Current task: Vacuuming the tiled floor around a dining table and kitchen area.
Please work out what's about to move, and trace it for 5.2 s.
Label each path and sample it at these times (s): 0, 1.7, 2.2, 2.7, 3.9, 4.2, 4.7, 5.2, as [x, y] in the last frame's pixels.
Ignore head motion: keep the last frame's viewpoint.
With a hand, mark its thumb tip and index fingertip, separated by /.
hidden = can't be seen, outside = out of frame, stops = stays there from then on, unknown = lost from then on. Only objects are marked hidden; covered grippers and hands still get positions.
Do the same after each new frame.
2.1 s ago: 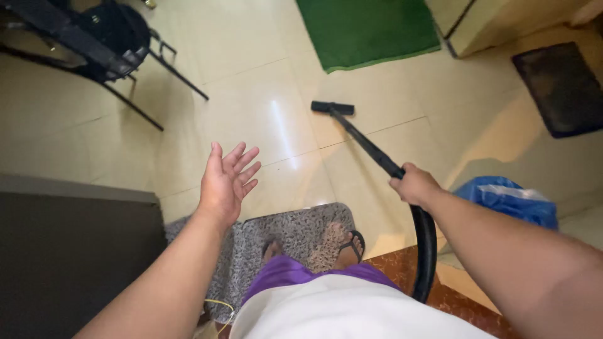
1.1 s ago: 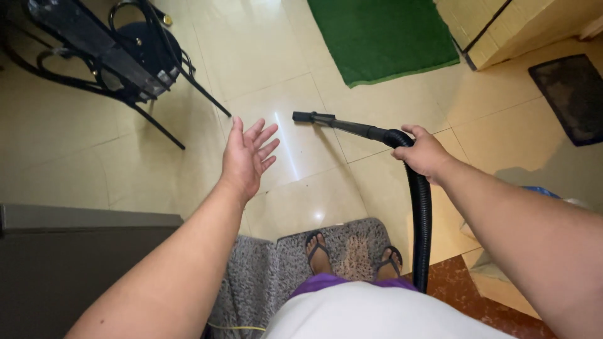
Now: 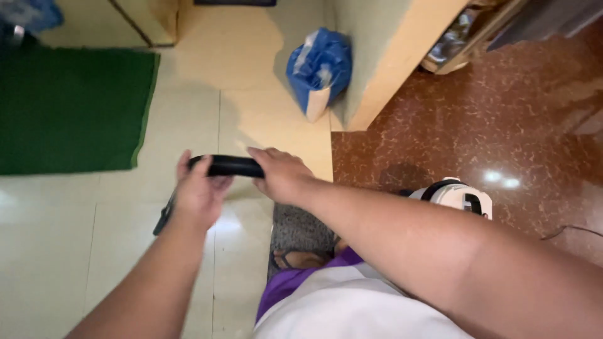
black vacuum wand with hose: [215, 166] [198, 57] [180, 66] [203, 92] [166, 138] [104, 164] [185, 204] [248, 175]
white vacuum canister: [457, 200] [457, 200] [457, 200] [436, 130] [376, 180] stops
left hand: [207, 159]/[191, 152] [180, 48]/[176, 40] [168, 70]/[158, 60] [193, 106]/[179, 98] [166, 126]/[140, 122] [134, 146]/[106, 143] [234, 203]/[215, 195] outside/[24, 228]
right hand: [257, 182]/[250, 146] [431, 226]/[446, 230] [424, 217]/[440, 213] [445, 174]/[457, 170] [350, 192]/[360, 188] [329, 188]/[333, 178] [186, 207]/[211, 197] [262, 184]/[281, 170]

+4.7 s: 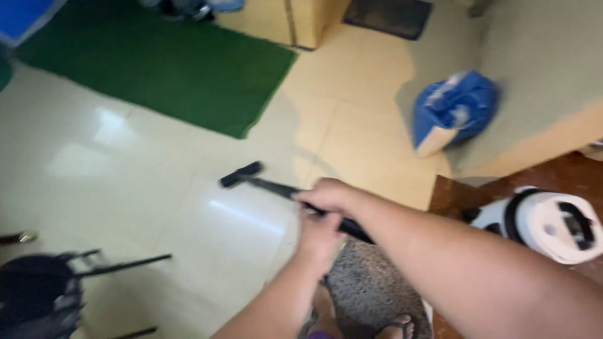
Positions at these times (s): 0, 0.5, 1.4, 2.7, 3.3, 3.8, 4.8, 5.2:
black vacuum wand with hose: [294, 194] [351, 190] [322, 169] [316, 192] [307, 200] [314, 170] [320, 122] [330, 90]
left hand: [338, 211]/[320, 196] [171, 176]/[188, 167] [143, 180]/[170, 166] [153, 174]/[181, 164] [156, 163]/[195, 153] [157, 159]/[193, 152] [194, 115]/[217, 120] [185, 119]/[205, 126]
right hand: [295, 197]/[312, 197] [363, 203]/[382, 197] [337, 193]/[330, 167] [329, 219]/[340, 199] [323, 219]/[334, 204] [332, 190]/[341, 175] [348, 134]/[336, 123] [355, 101]/[351, 92]

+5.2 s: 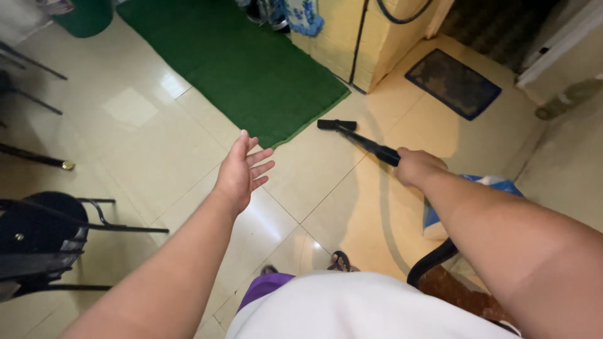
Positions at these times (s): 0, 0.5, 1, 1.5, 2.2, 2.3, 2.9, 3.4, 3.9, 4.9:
black vacuum wand with hose: [379, 151] [346, 154] [330, 167] [300, 190] [301, 176] [310, 170] [388, 161] [472, 199] [467, 210] [411, 263]
left hand: [244, 133]/[256, 140] [252, 128]/[262, 137] [246, 130]/[259, 138] [242, 130]/[258, 137] [243, 134]/[258, 140] [242, 132]/[257, 138] [274, 133]/[284, 140] [354, 129]/[355, 137] [366, 140]/[364, 149] [339, 139]/[342, 151]
right hand: [398, 171]/[397, 160] [356, 173]/[354, 152] [340, 191]/[335, 170] [316, 209]/[314, 195] [313, 201]/[314, 187] [315, 192]/[326, 182] [415, 176]/[431, 171] [504, 221]/[527, 225] [489, 236]/[509, 233] [414, 301]/[432, 299]

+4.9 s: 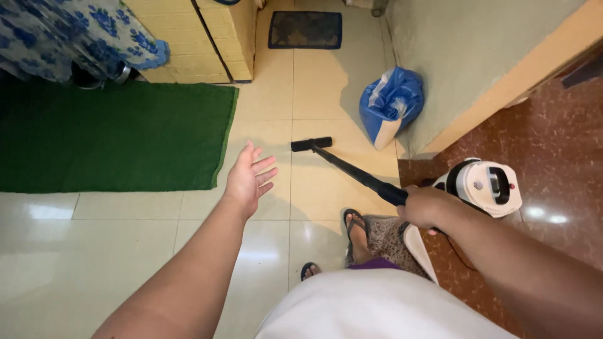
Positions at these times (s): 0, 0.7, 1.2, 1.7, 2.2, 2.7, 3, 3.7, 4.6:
black vacuum wand with hose: [377, 186] [393, 178] [388, 164] [351, 122] [344, 199] [361, 181] [373, 188] [334, 151] [357, 118]
left hand: [248, 143]/[261, 149] [238, 150]/[252, 152] [233, 147]/[246, 148] [216, 126]/[233, 129] [243, 121]/[256, 125] [243, 128]/[257, 134] [224, 138]/[238, 142] [214, 145]/[229, 150] [246, 100]/[257, 109]
right hand: [400, 210]/[410, 197] [423, 197]/[440, 204] [410, 185]/[425, 184] [360, 133]/[379, 121] [366, 242]/[375, 241] [380, 207]/[385, 195] [389, 216]/[397, 209] [343, 175]/[355, 164] [367, 138]/[370, 118]

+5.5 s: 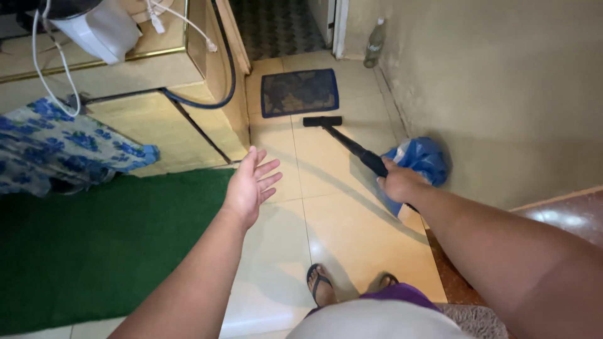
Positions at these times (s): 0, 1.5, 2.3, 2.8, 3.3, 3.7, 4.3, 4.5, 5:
black vacuum wand with hose: [368, 158] [404, 164] [433, 194] [390, 148] [434, 120] [442, 93] [432, 110] [417, 107] [459, 134]
left hand: [253, 150]/[264, 153] [276, 129]/[286, 136] [274, 117]/[286, 124] [255, 122]/[269, 128] [271, 92]/[283, 102] [316, 81]/[319, 93] [328, 83]/[331, 95] [331, 81]/[332, 95] [338, 89]/[339, 102]
right hand: [378, 180]/[386, 155] [426, 185]/[434, 170] [452, 220]/[467, 208] [394, 169]/[410, 155] [456, 140]/[477, 132] [460, 111]/[480, 97] [445, 134]/[459, 117] [426, 125]/[436, 113] [481, 157]/[492, 148]

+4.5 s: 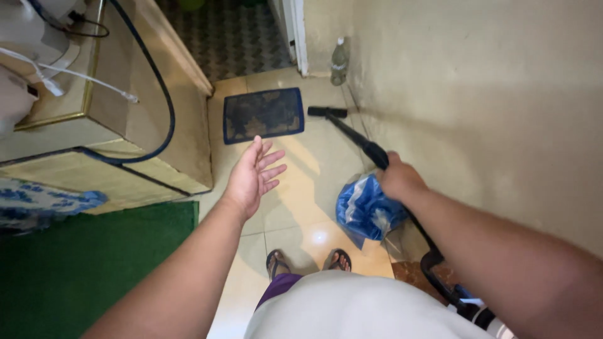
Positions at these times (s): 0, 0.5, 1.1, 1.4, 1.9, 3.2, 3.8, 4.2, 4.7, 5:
black vacuum wand with hose: [369, 149] [417, 177] [398, 155] [409, 171] [412, 201] [354, 216] [302, 262] outside outside [281, 271]
left hand: [257, 139]/[271, 143] [270, 144]/[281, 148] [284, 139]/[294, 145] [280, 140]/[290, 147] [283, 142]/[296, 148] [178, 228]/[209, 211] outside outside outside outside
right hand: [379, 170]/[390, 154] [438, 205]/[452, 192] [411, 178]/[423, 168] [427, 196]/[438, 186] [430, 228]/[440, 217] [362, 234]/[365, 231] [305, 278]/[307, 270] outside outside [300, 288]/[305, 271]

